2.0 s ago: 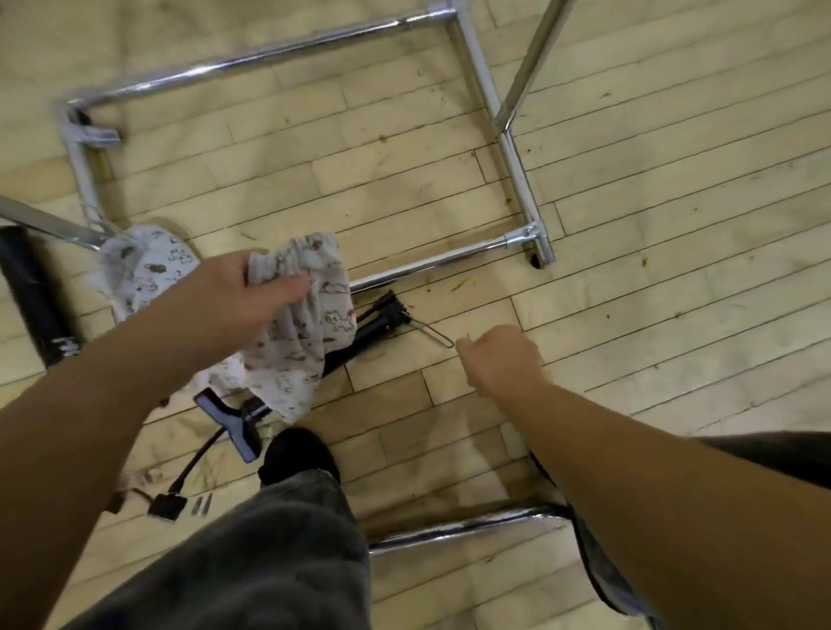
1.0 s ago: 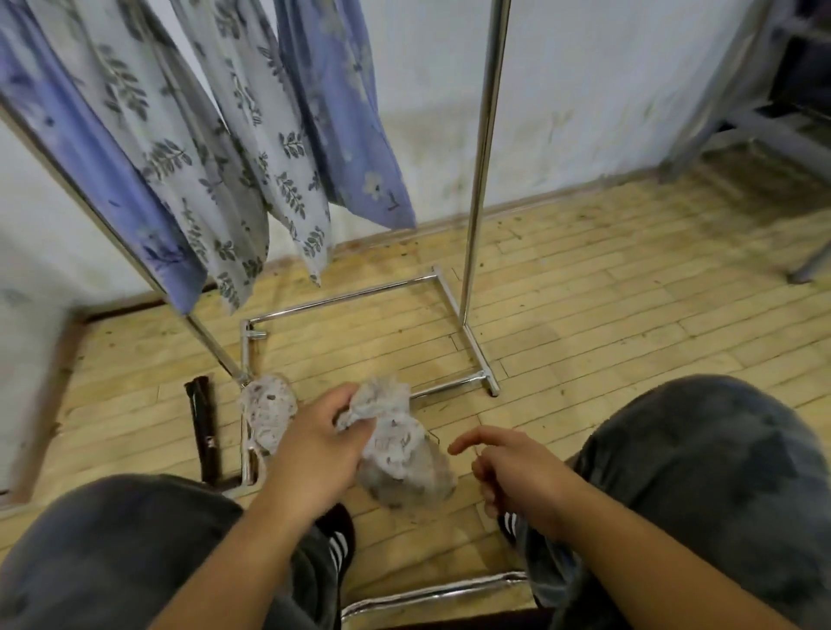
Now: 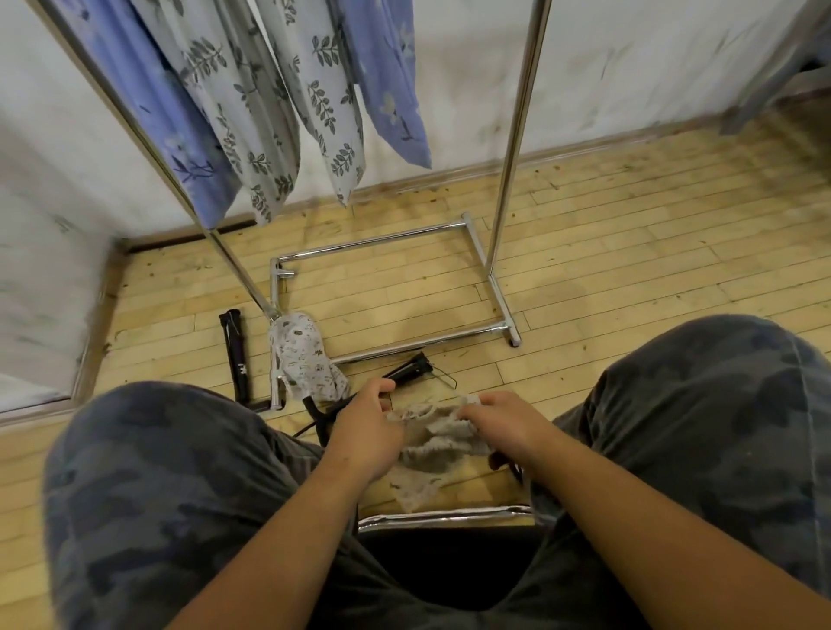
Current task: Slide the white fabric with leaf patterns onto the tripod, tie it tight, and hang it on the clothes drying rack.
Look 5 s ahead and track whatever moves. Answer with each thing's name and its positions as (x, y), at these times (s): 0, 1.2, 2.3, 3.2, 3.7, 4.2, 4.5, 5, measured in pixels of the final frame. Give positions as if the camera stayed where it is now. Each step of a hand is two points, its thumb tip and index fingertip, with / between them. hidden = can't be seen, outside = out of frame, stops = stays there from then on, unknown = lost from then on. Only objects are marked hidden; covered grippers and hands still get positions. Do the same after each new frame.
white cartoon-print drawstring bag: (431, 446) (439, 420) (441, 402) (443, 386) (448, 385) (452, 406) (442, 389) (420, 375)
left hand: (410, 412)/(395, 374) (374, 423)/(401, 378) (431, 415)/(436, 346) (418, 406)/(415, 337) (412, 392)/(429, 323) (396, 368)/(397, 355) (379, 376)/(375, 368) (384, 387)/(375, 369)
right hand: (457, 410)/(457, 426) (493, 382)/(489, 380) (461, 386)/(442, 394) (473, 394)/(449, 357) (472, 361)/(475, 345) (462, 366)/(462, 376) (446, 372)/(451, 375) (424, 368)/(431, 360)

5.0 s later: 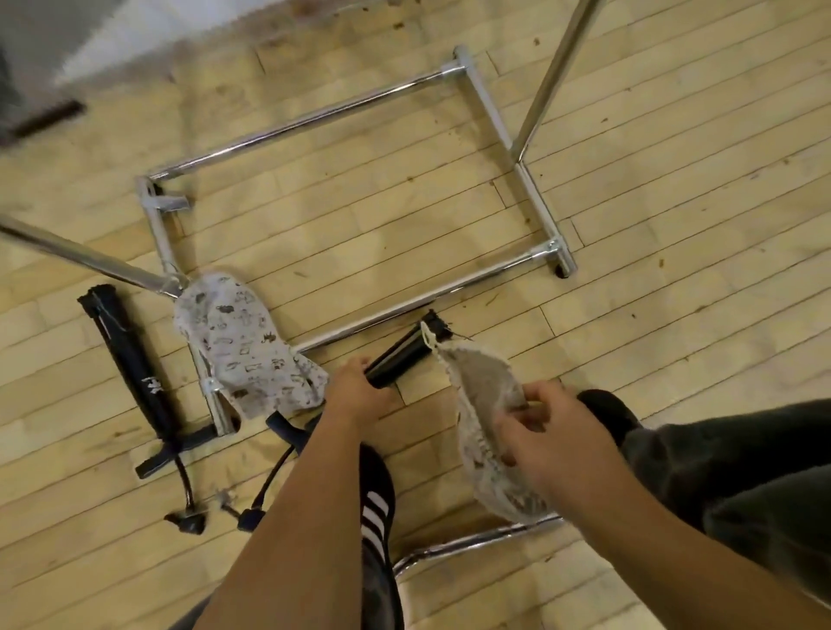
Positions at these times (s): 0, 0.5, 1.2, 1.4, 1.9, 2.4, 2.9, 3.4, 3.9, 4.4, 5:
white cartoon-print drawstring bag: (487, 429) (505, 424) outside outside outside outside outside outside outside outside outside
black tripod-like hand pump: (370, 379) (386, 357) hidden hidden hidden hidden hidden hidden hidden hidden hidden
left hand: (391, 389)/(367, 355) (385, 387)/(378, 367) (430, 391)/(415, 335) (531, 473)/(497, 388) outside outside outside outside outside/(613, 624) outside/(598, 627) outside/(531, 605)
right hand: (490, 411)/(501, 395) (515, 412)/(522, 409) (588, 599)/(576, 498) outside/(646, 604) outside outside unknown

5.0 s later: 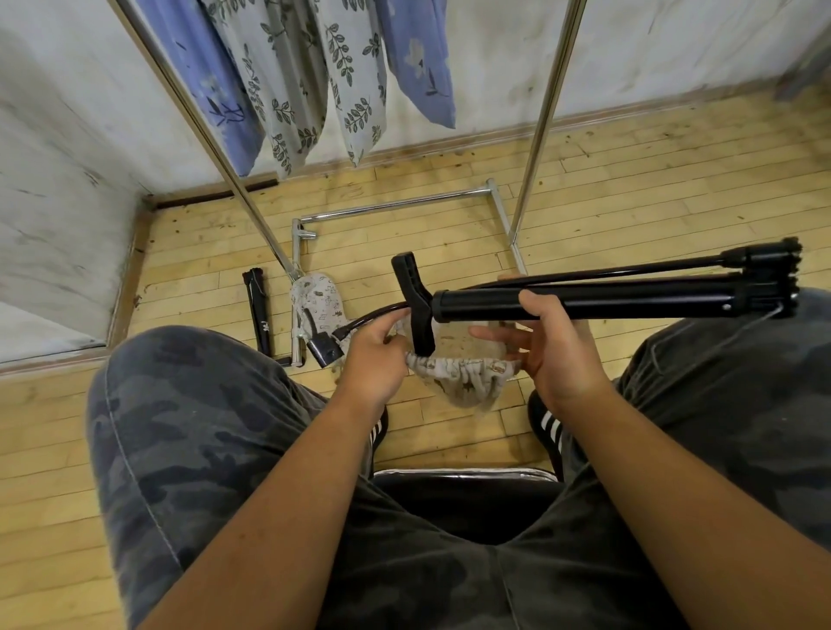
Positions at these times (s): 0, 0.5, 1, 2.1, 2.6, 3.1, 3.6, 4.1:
white cartoon-print drawstring bag: (461, 368) (451, 377) (449, 371) (472, 389) (480, 392) (465, 388) (457, 371) (470, 382)
black tripod-like hand pump: (597, 300) (595, 291) (545, 332) (443, 327) (455, 348) (465, 356) (474, 378) (468, 371)
left hand: (402, 337)/(416, 308) (395, 337)/(407, 297) (417, 348)/(427, 286) (463, 345)/(462, 331) (468, 365)/(476, 347) (454, 375)/(474, 328) (441, 325)/(440, 307) (489, 362)/(460, 313)
right hand: (521, 293)/(499, 291) (512, 304)/(509, 301) (471, 339)/(468, 323) (510, 373)/(506, 336) (505, 326)/(500, 308) (479, 326)/(476, 308) (491, 341)/(488, 328) (478, 339)/(474, 328)

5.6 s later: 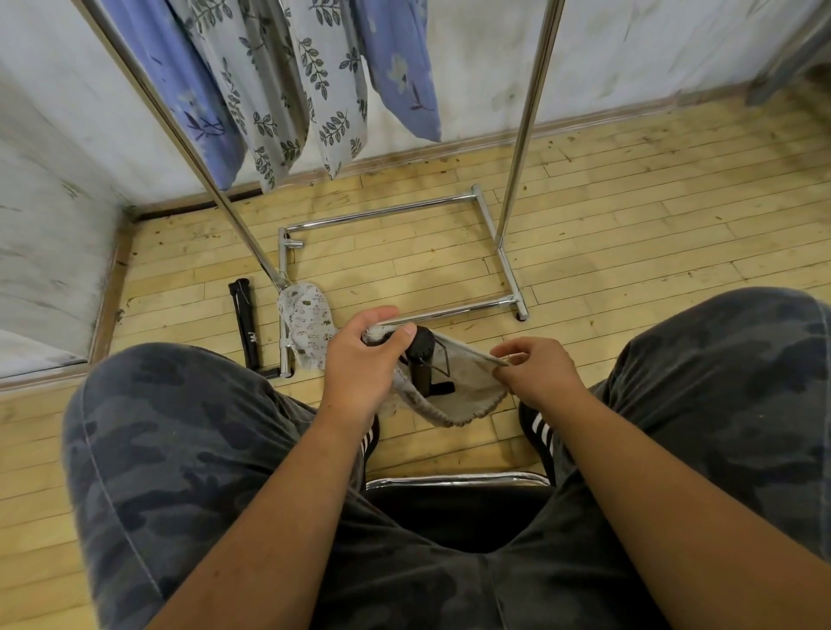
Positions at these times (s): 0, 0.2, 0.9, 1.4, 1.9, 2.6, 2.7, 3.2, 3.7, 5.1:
white cartoon-print drawstring bag: (441, 387) (444, 374) (443, 375) (428, 389) (436, 377) (441, 384) (443, 384) (440, 383) (436, 407) (437, 417)
black tripod-like hand pump: (421, 361) (413, 353) (443, 369) (454, 359) (474, 345) (477, 344) (477, 342) (474, 352) (458, 380) hidden
left hand: (409, 321)/(401, 306) (402, 317)/(394, 306) (443, 345)/(427, 328) (408, 331)/(417, 313) (407, 355)/(402, 360) (385, 346)/(400, 352) (388, 359)/(397, 370) (403, 333)/(419, 358) (425, 322)/(435, 363) (451, 362)/(454, 332)
right hand: (495, 371)/(493, 358) (493, 363)/(500, 378) (469, 333)/(465, 349) (447, 364)/(462, 331) (462, 346)/(476, 326) (465, 345)/(485, 321) (464, 343)/(487, 316) (466, 357)/(478, 337) (439, 386)/(456, 383) (437, 364)/(447, 335)

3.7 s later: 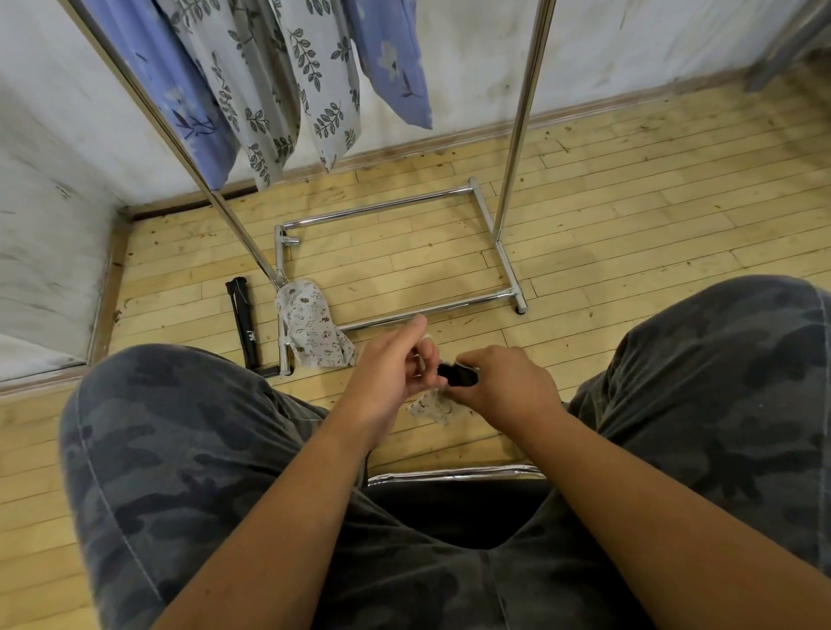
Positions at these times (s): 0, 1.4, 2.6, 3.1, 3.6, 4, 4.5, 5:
white cartoon-print drawstring bag: (435, 403) (437, 413) (451, 387) (446, 398) (458, 358) (446, 270) (462, 120) outside
black tripod-like hand pump: (457, 375) hidden hidden (420, 354) (441, 300) (448, 161) outside outside
left hand: (423, 318)/(433, 359) (450, 358)/(452, 327) (486, 389)/(485, 378) (439, 350)/(455, 337) (430, 286)/(433, 267) (436, 79)/(437, 54) outside outside
right hand: (439, 382)/(455, 378) (436, 360)/(445, 330) (455, 382)/(448, 386) (437, 342)/(430, 337) (453, 288)/(445, 288) (478, 92)/(469, 93) outside outside

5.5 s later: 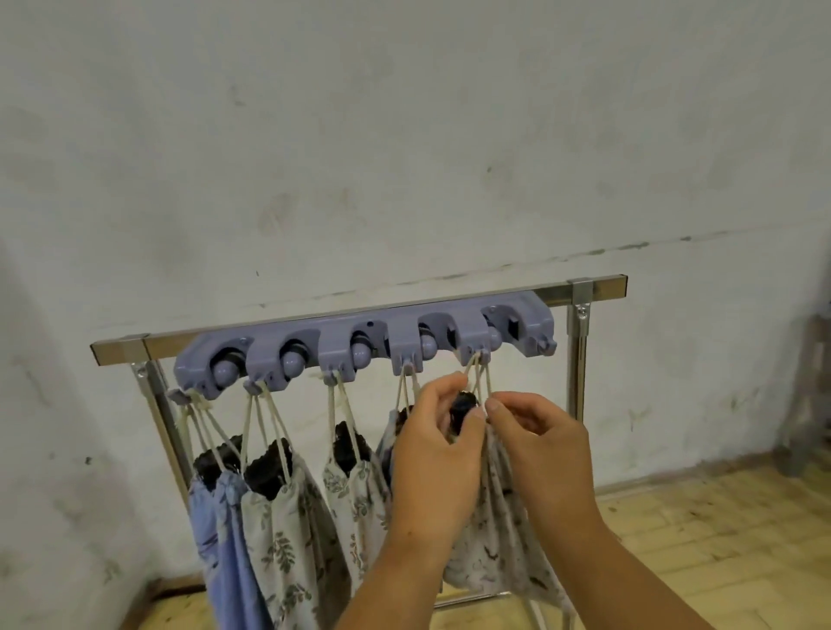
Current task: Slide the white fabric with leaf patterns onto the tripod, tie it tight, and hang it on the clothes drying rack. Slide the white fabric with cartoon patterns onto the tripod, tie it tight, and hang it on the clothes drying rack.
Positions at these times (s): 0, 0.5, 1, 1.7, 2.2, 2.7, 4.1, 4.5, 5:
white cartoon-print drawstring bag: (493, 526) (535, 518) (535, 518) hidden hidden hidden hidden hidden hidden
black tripod-like hand pump: (465, 416) (479, 427) hidden hidden hidden hidden hidden hidden hidden
left hand: (481, 406)/(472, 374) (405, 579)/(408, 556) outside outside outside outside outside outside outside
right hand: (492, 406)/(492, 400) (430, 592)/(429, 595) outside outside outside outside outside outside outside

